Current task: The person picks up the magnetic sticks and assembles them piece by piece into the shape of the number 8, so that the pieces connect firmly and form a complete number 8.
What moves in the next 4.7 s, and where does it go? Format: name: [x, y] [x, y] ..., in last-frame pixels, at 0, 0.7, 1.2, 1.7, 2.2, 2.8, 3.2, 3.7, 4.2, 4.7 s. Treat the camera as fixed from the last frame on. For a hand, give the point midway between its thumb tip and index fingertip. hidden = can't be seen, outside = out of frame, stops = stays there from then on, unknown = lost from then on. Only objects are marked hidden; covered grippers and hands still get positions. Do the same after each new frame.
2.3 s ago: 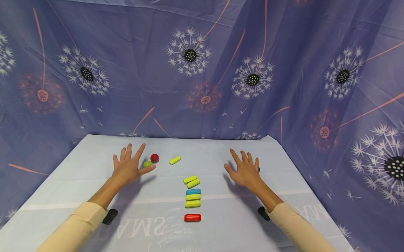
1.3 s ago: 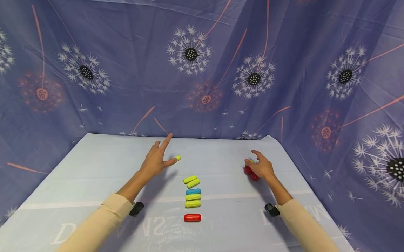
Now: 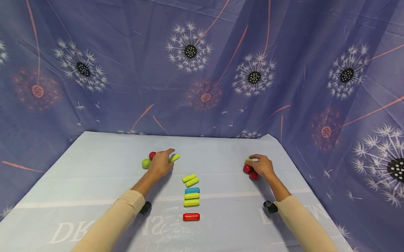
yellow-green magnetic stick: [174, 158] [174, 158] [175, 158] [175, 159] [177, 160] [183, 160] [184, 161] [187, 161] stops
green magnetic ball: [248, 162] [248, 161] [248, 159] [234, 157] [220, 157] [206, 160] [202, 161] [198, 160] stops
left hand: [172, 157] [172, 159] [172, 159] [173, 160] [174, 160] [179, 161] [181, 161] [184, 162] stops
right hand: [250, 161] [251, 161] [250, 158] [235, 155] [220, 157] [205, 159] [201, 159] [197, 160] stops

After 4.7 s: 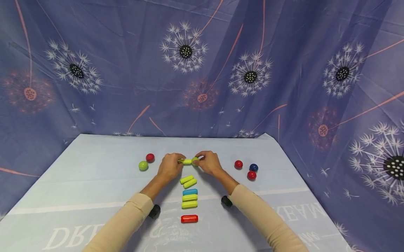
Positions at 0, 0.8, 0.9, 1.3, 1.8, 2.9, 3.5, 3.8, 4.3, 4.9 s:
red magnetic ball: [150, 158] [150, 158] [150, 158] [150, 158] [150, 158] [161, 153] [172, 162] stops
left hand: [182, 162] [164, 153] [159, 152] [149, 152] [150, 155] [161, 151] [172, 162] [174, 163] stops

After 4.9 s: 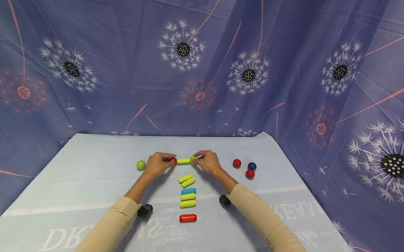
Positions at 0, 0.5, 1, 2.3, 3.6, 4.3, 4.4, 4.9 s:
right hand: [192, 160] [193, 159] [195, 159] [194, 159] [182, 180] [181, 179] [181, 178] [181, 173]

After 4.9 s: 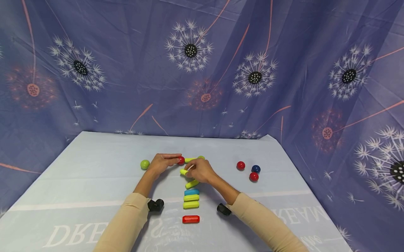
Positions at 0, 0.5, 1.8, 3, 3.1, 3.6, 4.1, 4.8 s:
right hand: [185, 174] [183, 170] [180, 169] [180, 171] [179, 170] [179, 170] [185, 165] [185, 155]

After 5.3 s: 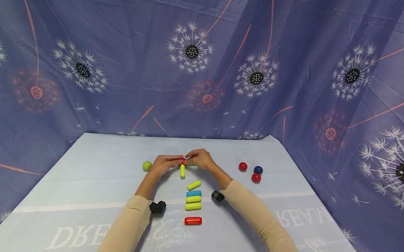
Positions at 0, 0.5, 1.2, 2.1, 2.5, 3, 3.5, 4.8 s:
green magnetic ball: [147, 166] [147, 166] [147, 166] [148, 166] [148, 166] [164, 171] [177, 180] [183, 179]
left hand: [181, 160] [181, 160] [177, 158] [147, 165] [147, 166] [163, 171] [178, 181] [184, 179]

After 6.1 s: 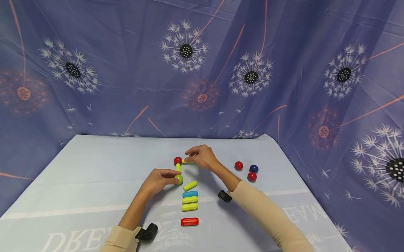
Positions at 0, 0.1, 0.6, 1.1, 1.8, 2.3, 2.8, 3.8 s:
right hand: [184, 159] [186, 160] [190, 180] [189, 187] [190, 188] [190, 183] stops

